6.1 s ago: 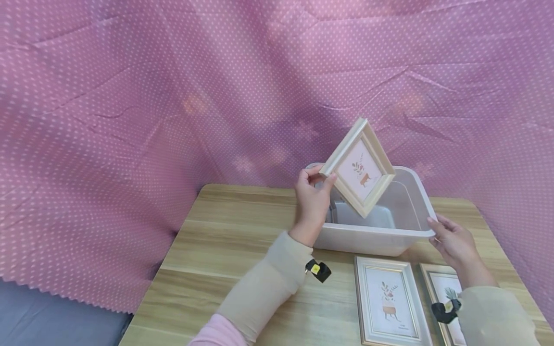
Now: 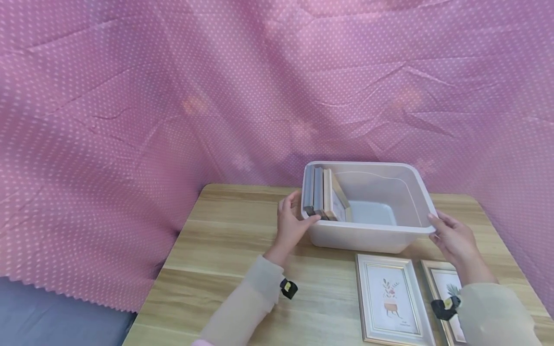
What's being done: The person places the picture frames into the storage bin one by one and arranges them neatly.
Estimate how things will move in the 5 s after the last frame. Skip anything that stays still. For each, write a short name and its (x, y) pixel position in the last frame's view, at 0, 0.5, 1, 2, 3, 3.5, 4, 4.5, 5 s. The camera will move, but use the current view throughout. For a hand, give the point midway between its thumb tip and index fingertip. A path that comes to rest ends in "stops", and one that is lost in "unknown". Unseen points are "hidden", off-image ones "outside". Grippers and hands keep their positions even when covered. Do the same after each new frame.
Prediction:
pair of grey picture frames with leaf print: (450, 300) (450, 300) (450, 300) (450, 300) (450, 300) (450, 300) (456, 303) (458, 303) (470, 301)

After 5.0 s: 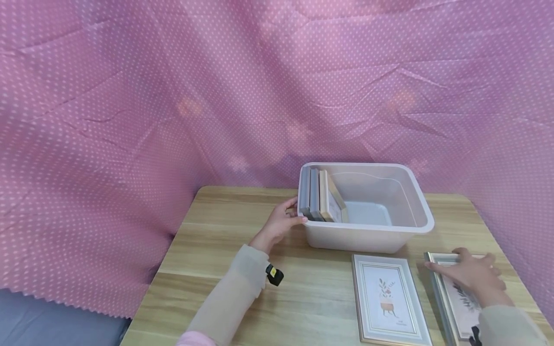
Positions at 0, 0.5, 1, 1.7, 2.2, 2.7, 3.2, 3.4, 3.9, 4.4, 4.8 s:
pair of grey picture frames with leaf print: (464, 299) (476, 296) (483, 271) (490, 216) (468, 183) (426, 168) (395, 167) (385, 172) (371, 184) (362, 190) (353, 192)
right hand: (441, 255) (455, 254) (467, 253) (483, 207) (454, 179) (411, 165) (380, 162) (371, 166) (360, 183) (352, 195) (344, 199)

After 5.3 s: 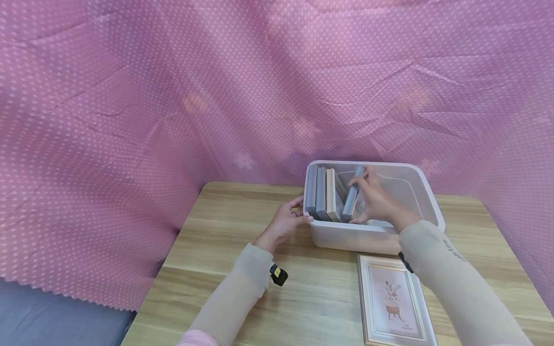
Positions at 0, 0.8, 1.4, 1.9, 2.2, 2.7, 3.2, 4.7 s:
pair of grey picture frames with leaf print: (353, 194) (345, 193) (341, 193) (339, 193) (339, 194) (339, 194) (340, 195) (344, 197)
right hand: (345, 203) (337, 204) (333, 203) (332, 202) (331, 200) (332, 197) (334, 198) (357, 201)

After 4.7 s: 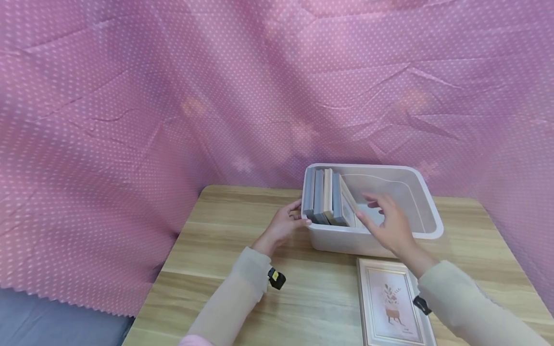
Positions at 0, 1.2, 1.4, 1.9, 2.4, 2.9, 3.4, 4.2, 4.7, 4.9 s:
right hand: (356, 204) (365, 258) (363, 260) (366, 265) (369, 265) (370, 266) (372, 265) (376, 262) (375, 267) (376, 269)

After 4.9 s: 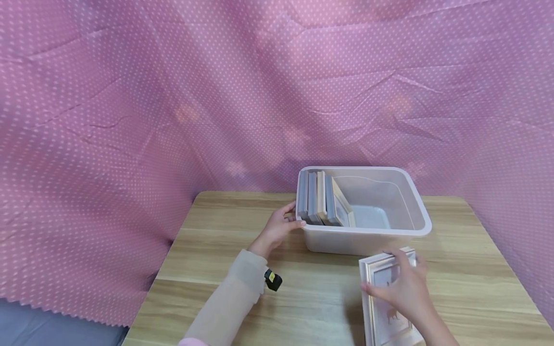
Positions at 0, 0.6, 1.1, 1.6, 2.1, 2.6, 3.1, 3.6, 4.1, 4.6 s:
pair of white picture frames with potted plant print: (391, 300) (390, 280) (396, 243) (395, 203) (386, 178) (379, 175) (370, 183) (361, 190) (355, 197) (351, 199)
right hand: (369, 268) (376, 257) (386, 227) (387, 188) (379, 163) (367, 161) (357, 175) (349, 190) (345, 201) (343, 209)

